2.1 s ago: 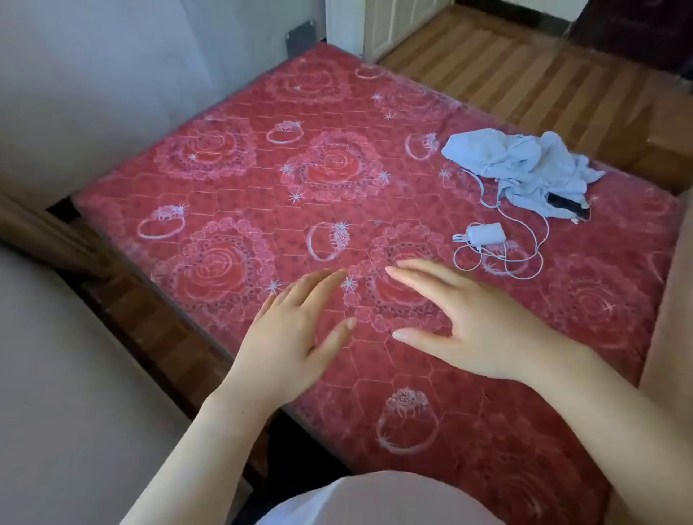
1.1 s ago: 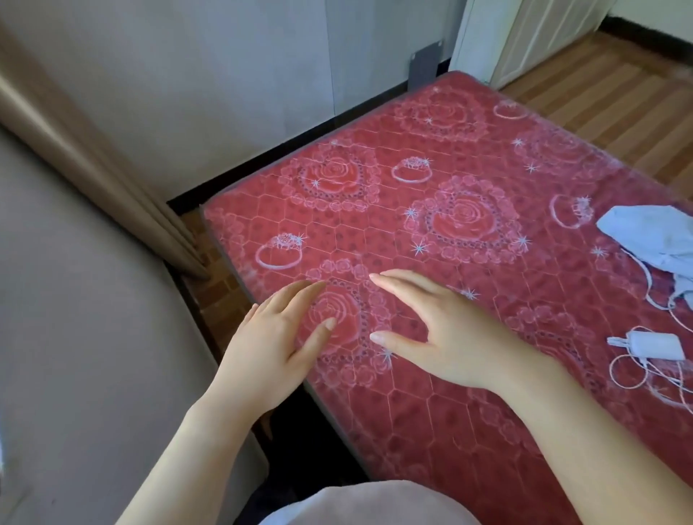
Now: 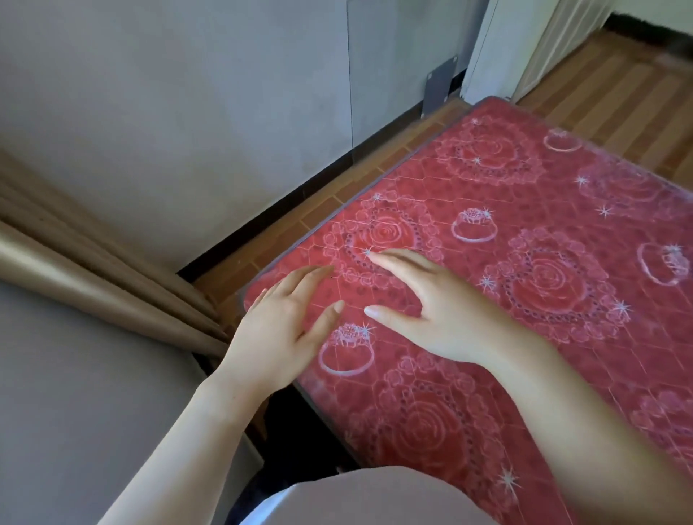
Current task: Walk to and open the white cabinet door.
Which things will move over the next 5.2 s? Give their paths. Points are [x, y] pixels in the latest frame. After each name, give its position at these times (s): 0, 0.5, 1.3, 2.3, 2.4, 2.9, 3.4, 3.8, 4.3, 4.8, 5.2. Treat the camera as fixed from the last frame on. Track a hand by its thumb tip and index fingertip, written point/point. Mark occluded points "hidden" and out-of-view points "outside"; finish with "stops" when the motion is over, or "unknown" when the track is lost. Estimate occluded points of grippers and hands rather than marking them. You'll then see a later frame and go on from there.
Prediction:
left hand: [343, 301]/[339, 263] [222, 145]/[247, 140] [208, 90]/[230, 84] [209, 3]/[230, 7] outside/[260, 3] outside outside outside outside outside outside
right hand: [365, 306]/[362, 247] [226, 162]/[251, 125] [212, 101]/[244, 84] [222, 16]/[246, 14] [249, 12]/[272, 10] outside outside outside outside outside outside

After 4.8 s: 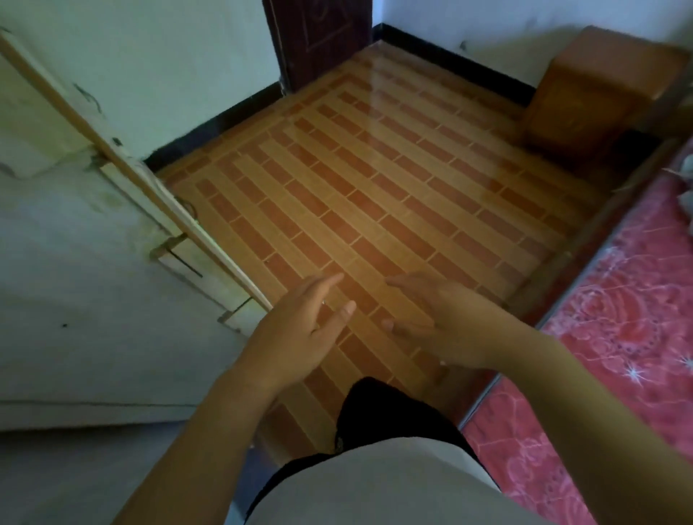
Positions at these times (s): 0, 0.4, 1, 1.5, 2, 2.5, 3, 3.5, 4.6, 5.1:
left hand: [355, 301]/[349, 267] [372, 143]/[367, 132] [305, 37]/[297, 39] outside outside outside outside outside outside outside
right hand: [383, 321]/[376, 270] [382, 162]/[381, 138] [325, 35]/[316, 29] outside outside outside outside outside outside outside

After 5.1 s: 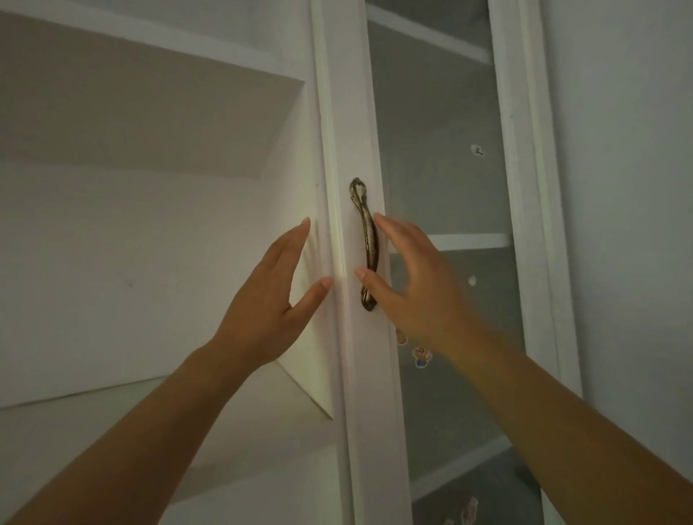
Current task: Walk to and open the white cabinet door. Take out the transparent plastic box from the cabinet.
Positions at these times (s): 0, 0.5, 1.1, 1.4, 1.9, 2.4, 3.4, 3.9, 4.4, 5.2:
white cabinet door with glass pane: [444, 249] [438, 232] [439, 228] [434, 217] [436, 211] [435, 209] [464, 220] [455, 217] [497, 213] outside
left hand: [332, 277]/[310, 217] [323, 273]/[309, 222] [319, 275]/[307, 225] [316, 275]/[307, 226] [317, 276]/[306, 226] [318, 277]/[306, 227] [320, 279]/[307, 227] [333, 291]/[323, 227] [471, 341]/[464, 271] outside
right hand: [356, 265]/[372, 210] [353, 256]/[369, 205] [356, 255]/[370, 205] [354, 254]/[368, 209] [359, 259]/[372, 210] [365, 256]/[379, 207] [438, 247]/[443, 186] [419, 246]/[430, 190] [494, 239]/[501, 173] outside

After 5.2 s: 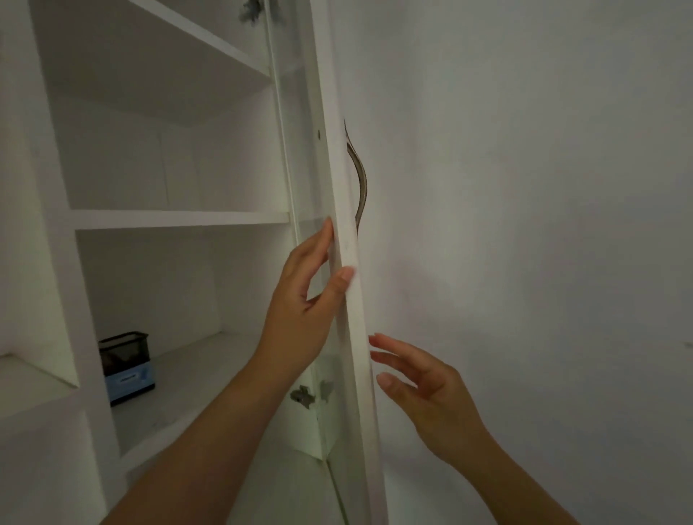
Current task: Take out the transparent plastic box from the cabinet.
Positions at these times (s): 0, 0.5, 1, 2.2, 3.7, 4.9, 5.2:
white cabinet door with glass pane: [327, 206] [366, 200] [379, 205] [307, 126] stops
left hand: [350, 263]/[331, 215] [458, 255]/[425, 212] [467, 298]/[444, 261] [405, 329]/[390, 295] [191, 174]/[182, 149] [148, 156]/[135, 134] [151, 138]/[138, 118]
right hand: [378, 381]/[372, 341] [456, 366]/[455, 326] [485, 342]/[487, 304] [434, 333]/[428, 302] [227, 181]/[229, 160] [183, 163]/[179, 144] [186, 143]/[185, 128]

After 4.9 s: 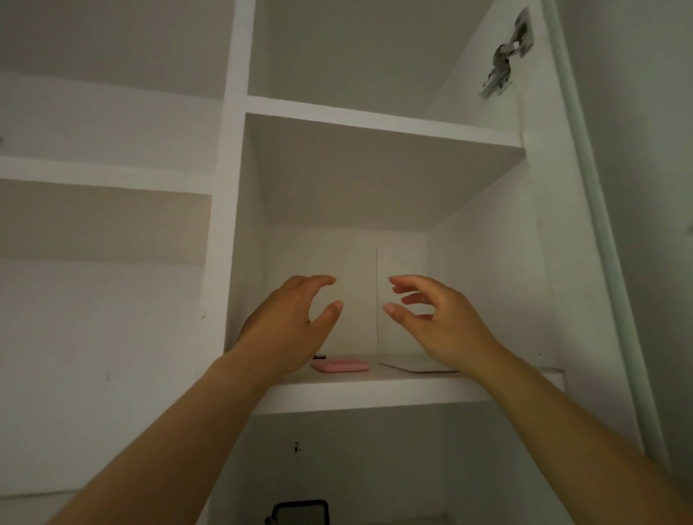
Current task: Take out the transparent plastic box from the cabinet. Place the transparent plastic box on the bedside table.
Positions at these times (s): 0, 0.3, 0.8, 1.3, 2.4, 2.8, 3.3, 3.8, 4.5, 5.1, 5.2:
transparent L-shaped plastic box: [406, 323] [406, 323] [406, 323] [406, 323] [410, 317] [423, 318] [422, 279] [435, 426] hidden hidden hidden
left hand: [342, 296]/[338, 268] [349, 272]/[345, 247] [346, 281]/[342, 258] [377, 257]/[365, 239] [383, 275]/[370, 245] [401, 286]/[385, 261] [409, 239]/[385, 201] [412, 301]/[383, 230] outside unknown
right hand: [385, 300]/[387, 272] [396, 269]/[400, 248] [388, 245]/[398, 222] [425, 244]/[436, 225] [410, 268]/[415, 239] [412, 279]/[419, 233] [425, 222]/[439, 161] [447, 273]/[471, 175] outside unknown

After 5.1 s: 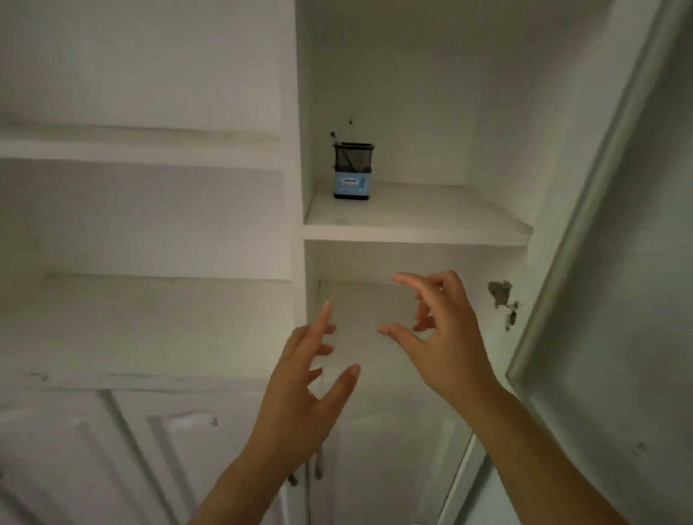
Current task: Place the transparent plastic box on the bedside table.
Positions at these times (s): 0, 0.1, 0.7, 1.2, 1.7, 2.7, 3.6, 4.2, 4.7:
transparent L-shaped plastic box: [377, 388] [332, 418] outside hidden hidden hidden hidden hidden hidden
left hand: [358, 370]/[330, 301] [311, 403]/[278, 333] unknown
right hand: [377, 326]/[388, 273] [330, 352]/[340, 297] outside unknown

